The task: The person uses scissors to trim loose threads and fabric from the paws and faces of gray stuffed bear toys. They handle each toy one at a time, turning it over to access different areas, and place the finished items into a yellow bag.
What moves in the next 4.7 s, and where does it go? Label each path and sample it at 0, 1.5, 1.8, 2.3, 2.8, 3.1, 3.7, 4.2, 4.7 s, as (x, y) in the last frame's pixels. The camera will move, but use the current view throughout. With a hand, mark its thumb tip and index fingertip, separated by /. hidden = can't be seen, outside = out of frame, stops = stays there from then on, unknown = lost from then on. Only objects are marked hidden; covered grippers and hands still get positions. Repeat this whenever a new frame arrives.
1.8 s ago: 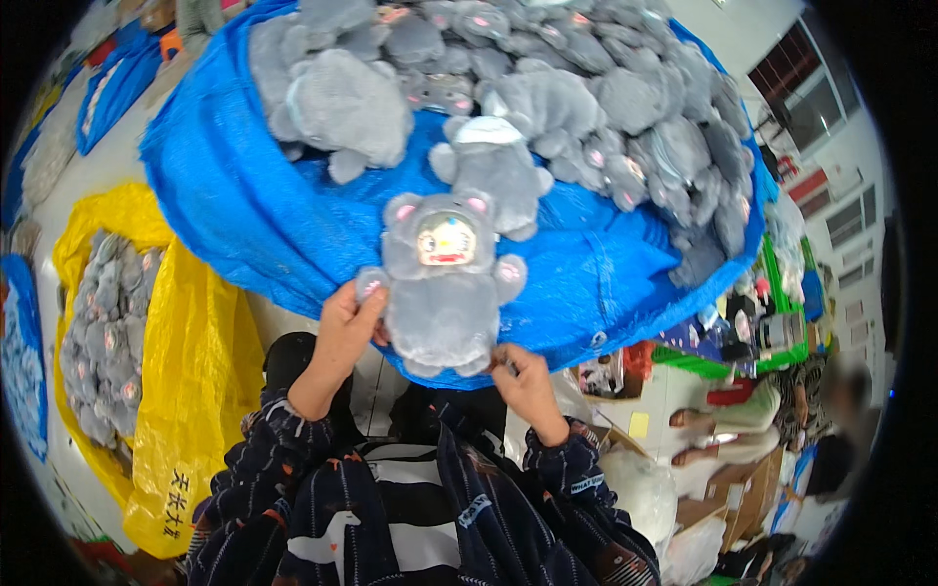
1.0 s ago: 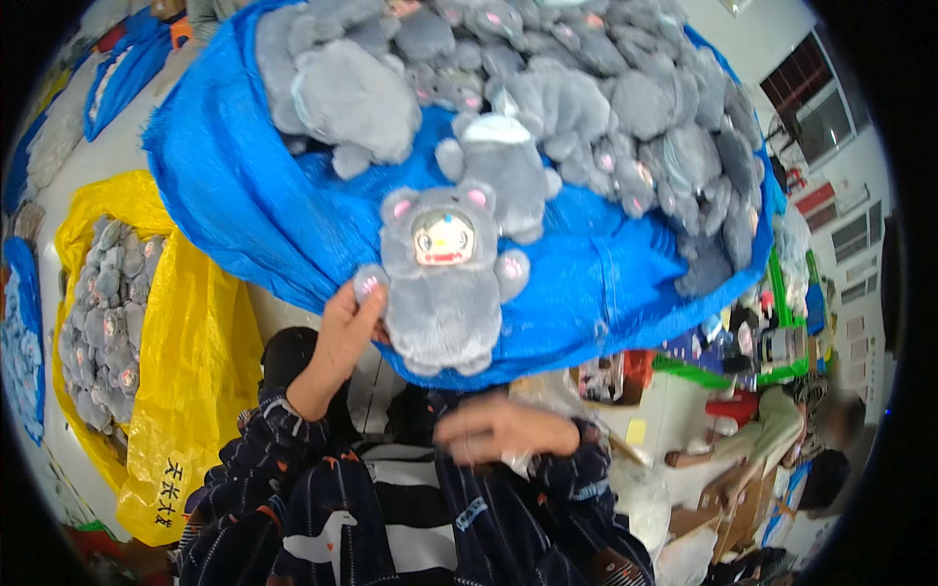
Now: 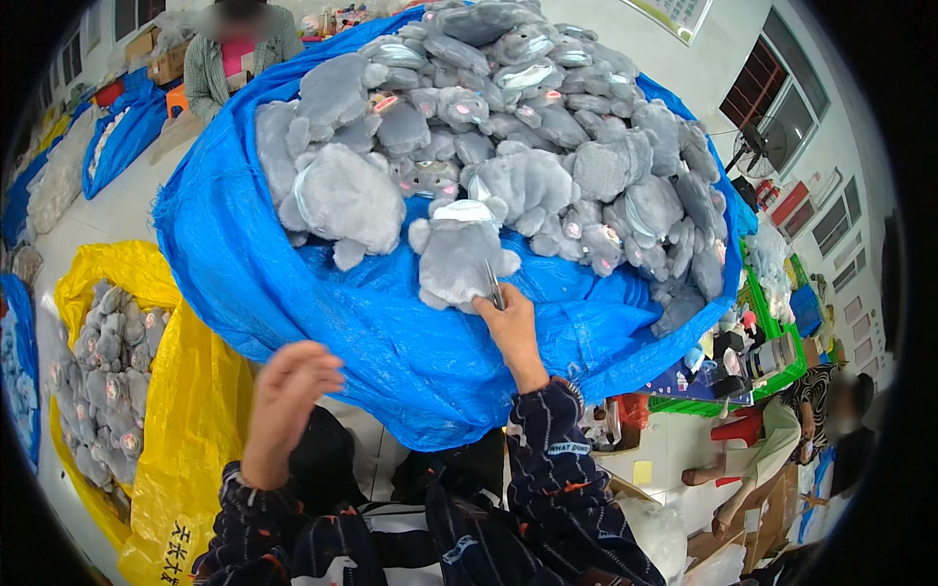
gray plush bear toy: (462, 255) (500, 357) (496, 360) (479, 361) (477, 365) (478, 363) (494, 338) (486, 367) (497, 369)
small metal thread snips: (494, 287) (553, 415) (553, 409) (546, 404) (546, 400) (549, 389) (519, 403) (551, 361) (547, 380)
left hand: (295, 375)/(304, 340) (460, 318)/(461, 304) (457, 339)/(461, 322) (430, 333)/(442, 328) (426, 355)/(428, 359) (430, 325)/(443, 332) (441, 302)/(453, 307) (448, 367)/(447, 329) (453, 372)/(452, 343)
right hand: (476, 303)/(486, 301) (537, 421)/(541, 400) (540, 411)/(544, 394) (536, 408)/(542, 389) (535, 401)/(540, 386) (537, 393)/(539, 380) (514, 402)/(516, 375) (519, 379)/(519, 361) (524, 372)/(533, 358)

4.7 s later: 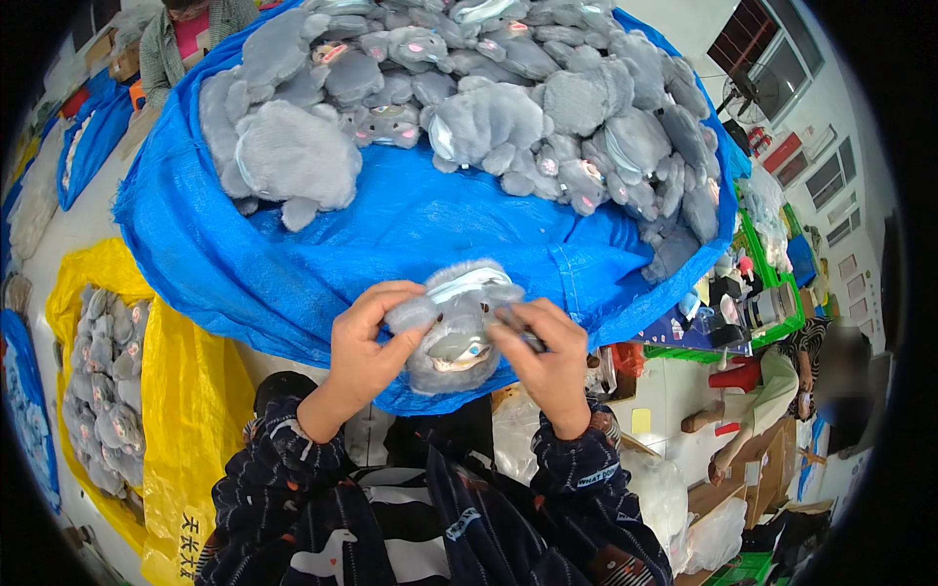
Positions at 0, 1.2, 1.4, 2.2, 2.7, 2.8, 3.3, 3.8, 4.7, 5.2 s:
small metal thread snips: (523, 335) (505, 338) (501, 336) (489, 343) (538, 341) (516, 340) (495, 333) (500, 336) (487, 327) (485, 323)
left hand: (420, 330)/(416, 298) (452, 363)/(448, 323) (453, 364)/(449, 322) (465, 362)/(449, 288) (467, 358)/(438, 277) (466, 357)/(436, 276) (468, 357)/(438, 278) (467, 357)/(441, 278) (470, 355)/(452, 286) (470, 357)/(453, 283)
right hand: (497, 327)/(507, 311) (496, 345)/(503, 326) (492, 342)/(499, 324) (475, 342)/(483, 327) (528, 354)/(533, 324) (518, 354)/(525, 327) (498, 349)/(504, 322) (505, 352)/(508, 324) (496, 341)/(499, 316) (490, 339)/(482, 311)

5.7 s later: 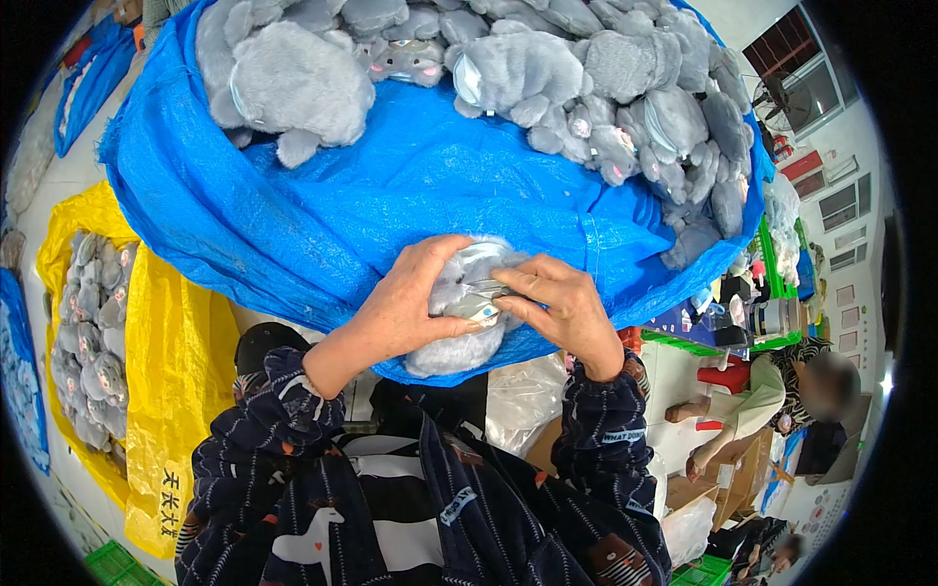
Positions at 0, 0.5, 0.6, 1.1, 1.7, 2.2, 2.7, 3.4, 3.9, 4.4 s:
gray plush bear toy: (465, 305) (464, 305) (465, 305) (460, 308) (460, 309) (471, 306) (471, 308) (470, 307) (464, 308) (484, 320)
small metal thread snips: (495, 289) (496, 287) (508, 286) (466, 293) (463, 291) (524, 294) (509, 300) (542, 294) (503, 269) (588, 289)
left hand: (473, 327)/(464, 241) (473, 328)/(466, 242) (473, 327)/(466, 242) (471, 324)/(466, 242) (477, 324)/(464, 238) (476, 322)/(458, 236) (475, 323)/(456, 235) (480, 322)/(454, 220) (487, 326)/(454, 221) (472, 328)/(469, 289)
right hand: (502, 306)/(497, 274) (501, 307)/(494, 275) (504, 304)/(500, 270) (474, 301)/(478, 281) (477, 295)/(479, 274) (524, 314)/(530, 278) (512, 317)/(516, 283) (510, 298)/(530, 254) (479, 282)/(485, 264) (552, 289)/(555, 287)

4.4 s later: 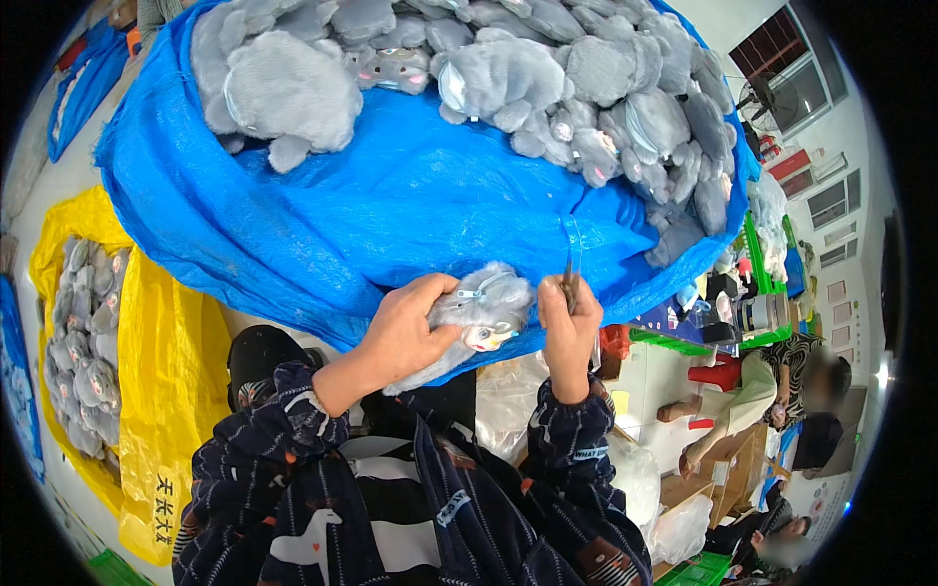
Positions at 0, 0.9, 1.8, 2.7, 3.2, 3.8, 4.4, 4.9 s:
gray plush bear toy: (469, 319) (487, 361) (419, 252) (427, 265) stops
small metal thread snips: (570, 287) (550, 310) (501, 267) (478, 274) (534, 243) (495, 215) (478, 215) (496, 200)
left hand: (458, 328)/(454, 289) (444, 387)/(459, 377) (377, 234)/(369, 207) (413, 274)/(425, 219) (416, 287)/(422, 243) (416, 290)/(432, 251) stops
right hand: (535, 288)/(538, 286) (526, 315)/(519, 321) (471, 269)/(481, 253) (472, 280)/(487, 255) (519, 249)/(533, 231) (479, 220)/(486, 206) (473, 227)/(478, 204) (481, 210)/(495, 192)

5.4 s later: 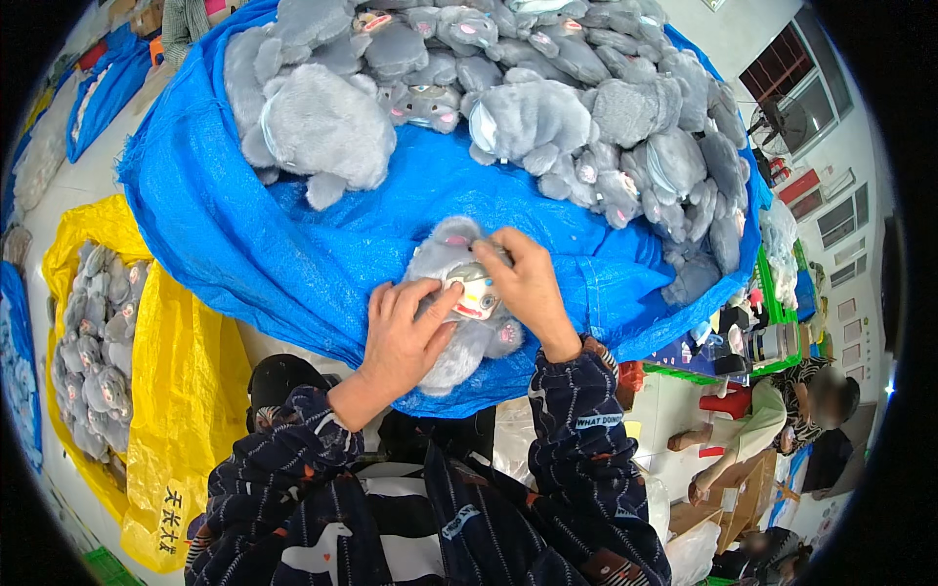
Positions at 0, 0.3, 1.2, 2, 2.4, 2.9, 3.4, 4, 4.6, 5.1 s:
gray plush bear toy: (456, 303) (456, 304) (464, 308) (465, 312) (464, 315) (467, 327) (471, 321) (477, 318) (467, 313) (452, 305)
small metal thread snips: (494, 251) (575, 315) (542, 328) (449, 299) (440, 303) (432, 309) (481, 305) (552, 301) (566, 387) (553, 324)
left hand: (445, 330)/(456, 290) (442, 319)/(421, 265) (406, 325)/(403, 297) (425, 319)/(424, 270) (428, 322)/(430, 273) (437, 325)/(444, 276) (439, 325)/(442, 302) (432, 330)/(435, 299) (402, 322)/(397, 300) (376, 311)/(371, 292)
right hand: (476, 248)/(489, 259) (549, 306)/(543, 313) (519, 322)/(536, 299) (464, 316)/(468, 283) (463, 320)/(461, 286) (466, 323)/(449, 287) (447, 330)/(454, 271) (503, 317)/(503, 315) (535, 379)/(536, 369) (526, 330)/(514, 313)

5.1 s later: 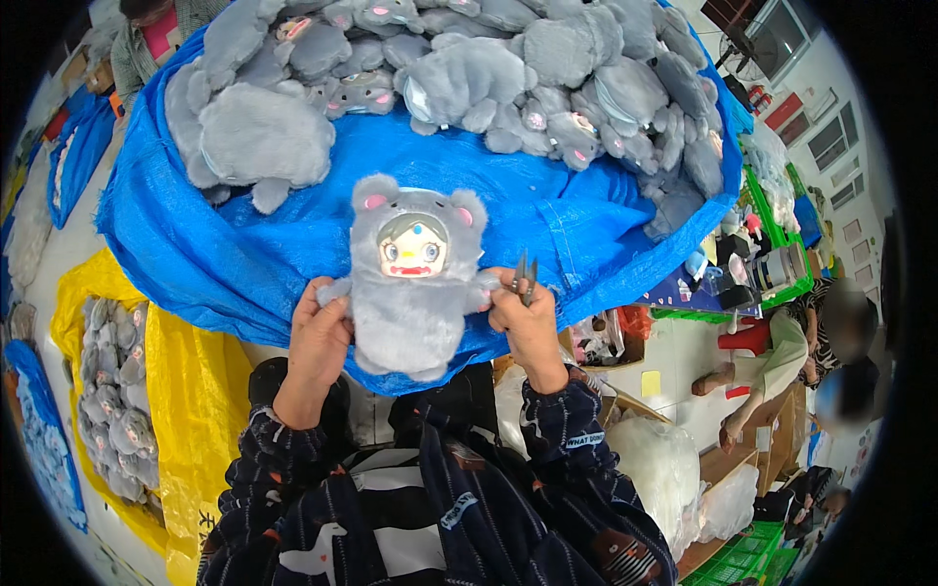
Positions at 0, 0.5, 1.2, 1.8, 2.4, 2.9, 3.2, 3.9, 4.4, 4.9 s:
gray plush bear toy: (413, 278) (423, 288) (426, 277) (423, 269) (442, 269) (431, 272) (422, 269) (377, 267) (203, 302) hidden
gray plush bear toy: (262, 138) (262, 138) (262, 138) (262, 138) (262, 138) (262, 138) (262, 138) (262, 138) (262, 138) (317, 136)
small metal thread snips: (523, 280) (515, 289) (505, 302) (491, 308) (477, 328) (503, 310) (490, 329) (466, 308) (445, 291) (435, 313)
left hand: (340, 298)/(333, 282) (355, 302)/(376, 297) (385, 312)/(387, 333) (391, 330)/(392, 318) (414, 312)/(417, 301) (388, 319)/(401, 294) (402, 319)/(411, 308) (368, 310)/(382, 301) (184, 369)/(192, 324) (279, 156)/(260, 151)
right hand: (494, 291)/(481, 276) (436, 335)/(444, 316) (469, 310)/(467, 298) (456, 313)/(462, 298) (444, 330)/(460, 322) (471, 310)/(476, 296) (451, 344)/(456, 324) (415, 373)/(402, 356) (420, 290)/(415, 271) (411, 310)/(411, 301)

